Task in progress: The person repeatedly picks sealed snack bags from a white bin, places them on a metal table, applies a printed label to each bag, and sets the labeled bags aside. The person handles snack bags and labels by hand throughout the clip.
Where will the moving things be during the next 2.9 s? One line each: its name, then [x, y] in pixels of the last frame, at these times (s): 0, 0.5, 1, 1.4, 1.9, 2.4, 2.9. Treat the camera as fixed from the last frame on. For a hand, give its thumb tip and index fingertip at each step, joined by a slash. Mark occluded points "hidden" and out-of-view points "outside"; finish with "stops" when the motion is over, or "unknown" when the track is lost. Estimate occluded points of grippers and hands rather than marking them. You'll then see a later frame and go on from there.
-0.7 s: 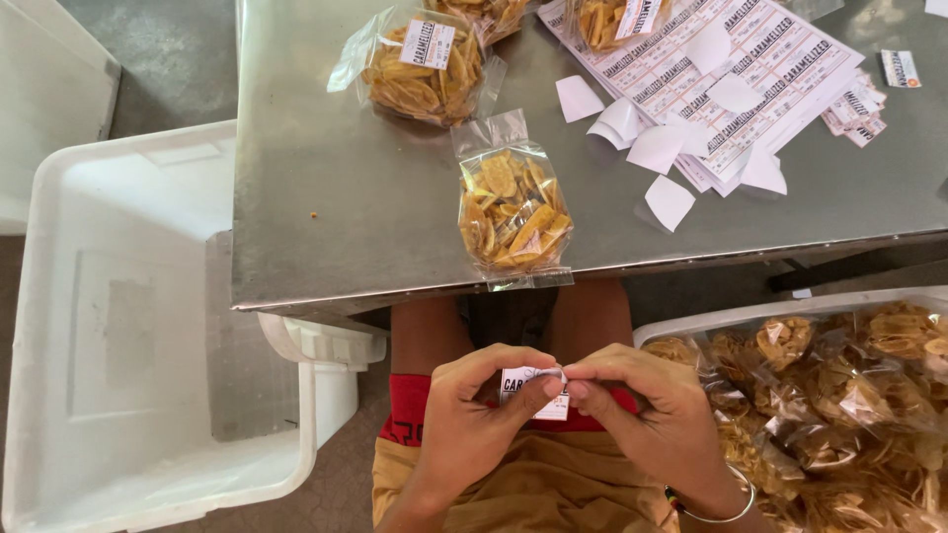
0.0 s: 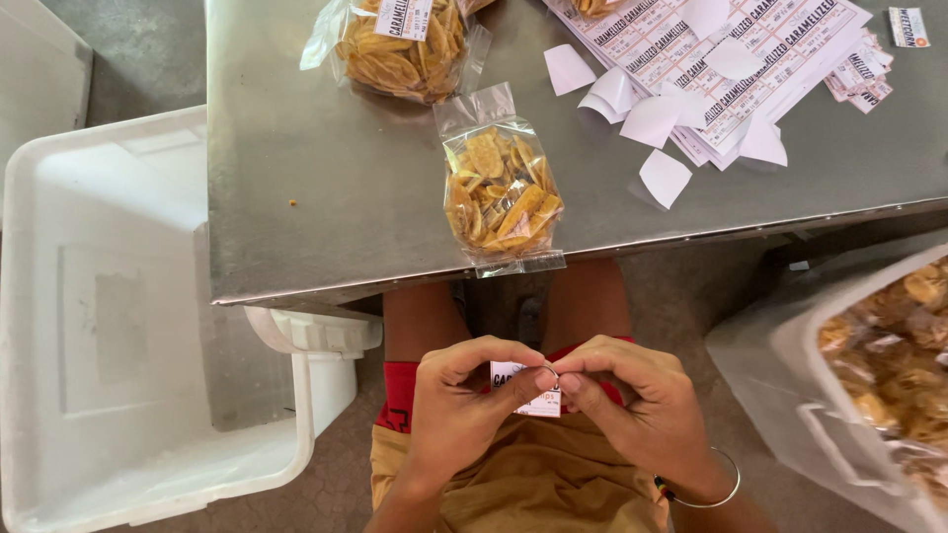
clear bag of banana chips: [501, 187] [501, 187] [501, 187] [501, 187] [501, 187] [490, 195] [493, 220]
white printed Caramelized label: [526, 389] [522, 391] [518, 412] [527, 260] [512, 183] [508, 180] [511, 225]
white label backing paper: hidden hidden [700, 136] [723, 109] stops
left hand: [547, 374]/[541, 360] [546, 385]/[543, 369] [517, 391]/[489, 361] [524, 247]/[538, 147] [486, 174]/[475, 175] [474, 165]/[416, 120] [469, 234]/[447, 182]
right hand: [565, 379]/[556, 370] [567, 379]/[559, 377] [689, 170]/[672, 178] [548, 250]/[546, 230] [534, 163]/[542, 163] [529, 154]/[579, 98] [531, 238]/[532, 185]

